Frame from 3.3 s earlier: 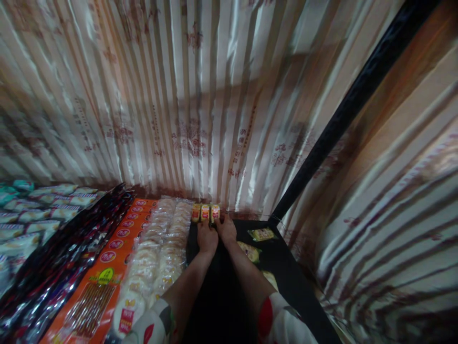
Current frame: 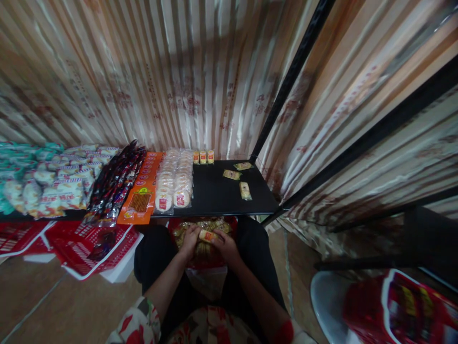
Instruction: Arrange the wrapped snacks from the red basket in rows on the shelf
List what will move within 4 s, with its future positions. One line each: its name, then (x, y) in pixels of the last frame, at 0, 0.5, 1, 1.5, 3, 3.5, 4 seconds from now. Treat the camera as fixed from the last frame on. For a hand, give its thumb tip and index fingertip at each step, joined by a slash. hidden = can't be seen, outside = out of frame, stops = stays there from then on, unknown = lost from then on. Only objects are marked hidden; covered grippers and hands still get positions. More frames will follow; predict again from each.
yellow wrapped snack with red label: (208, 236) (214, 232) (214, 214) (214, 195) (222, 153) stops
left hand: (200, 227)/(202, 229) (211, 233)/(208, 231) (214, 219)/(210, 218) (210, 203)/(210, 200) (221, 160)/(221, 159) unknown
right hand: (211, 239)/(211, 232) (216, 230)/(216, 217) (217, 216)/(217, 210) (215, 203)/(215, 198) (224, 160)/(223, 157) stops

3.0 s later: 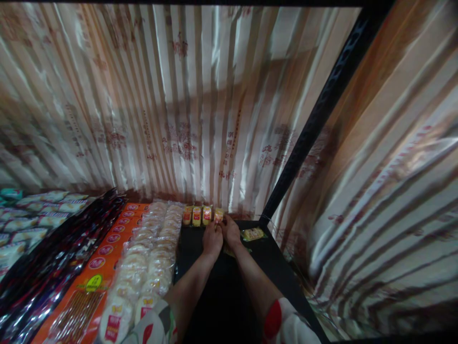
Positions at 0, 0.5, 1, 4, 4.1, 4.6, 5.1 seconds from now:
yellow wrapped snack with red label: (218, 217) (217, 215) (215, 213) (211, 226) stops
right hand: (222, 222)/(221, 217) (221, 219)/(221, 215) (220, 219)/(220, 218) outside outside outside outside

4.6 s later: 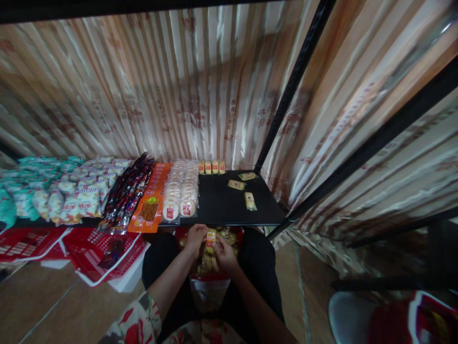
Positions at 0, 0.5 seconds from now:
yellow wrapped snack with red label: (210, 238) (217, 222)
right hand: (213, 243)/(211, 234) (220, 224)/(219, 216)

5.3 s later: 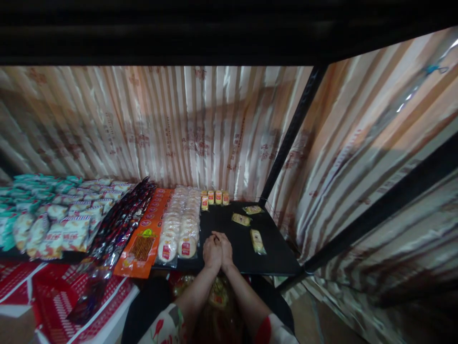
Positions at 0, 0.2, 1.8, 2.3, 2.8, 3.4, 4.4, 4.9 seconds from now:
yellow wrapped snack with red label: hidden hidden hidden (211, 311) (217, 303) (214, 278) (219, 246) (219, 225)
left hand: (218, 243)/(220, 238) (216, 253)/(217, 249) (203, 314)/(207, 306) (209, 319)/(213, 305) (215, 310)/(219, 294) (210, 271)/(213, 267) (216, 240)/(218, 241) (215, 228)/(215, 224)
right hand: (216, 243)/(211, 234) (217, 254)/(211, 244) (209, 301)/(207, 302) (216, 299)/(214, 292) unknown

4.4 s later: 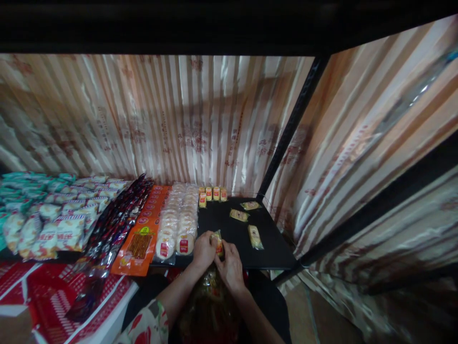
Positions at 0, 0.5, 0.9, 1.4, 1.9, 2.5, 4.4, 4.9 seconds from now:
yellow wrapped snack with red label: (217, 243) (217, 224) (215, 212) (213, 201) (210, 197) (209, 197) (209, 201) (209, 201)
left hand: (214, 237)/(216, 238) (213, 225)/(213, 220) (212, 213)/(213, 213) (210, 206)/(210, 205) stops
right hand: (219, 253)/(220, 242) (219, 232)/(221, 224) (217, 220)/(219, 215) (214, 206)/(218, 203) (212, 204)/(214, 199) (212, 205)/(212, 199) (216, 286)/(211, 277) (206, 316)/(202, 317)

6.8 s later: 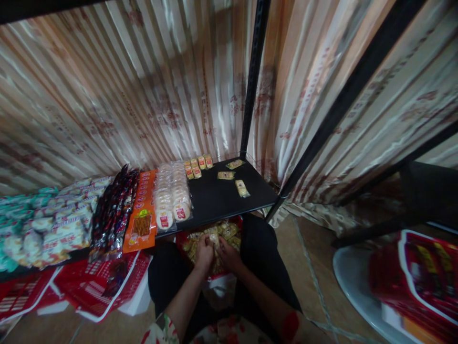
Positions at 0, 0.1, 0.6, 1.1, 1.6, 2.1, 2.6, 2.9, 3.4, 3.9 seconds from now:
yellow wrapped snack with red label: (214, 240) (214, 239) (216, 241) (218, 244) (216, 230) (221, 211) (217, 193) (213, 186) (208, 176) (208, 167)
right hand: (217, 246)/(213, 238) (218, 245)/(214, 237) (221, 248)/(218, 238) (227, 245)/(218, 239) (224, 228)/(226, 215) (223, 213)/(225, 205) (221, 197)/(219, 189) (218, 191)/(214, 186) (213, 180)/(211, 174) (212, 170)/(211, 164)

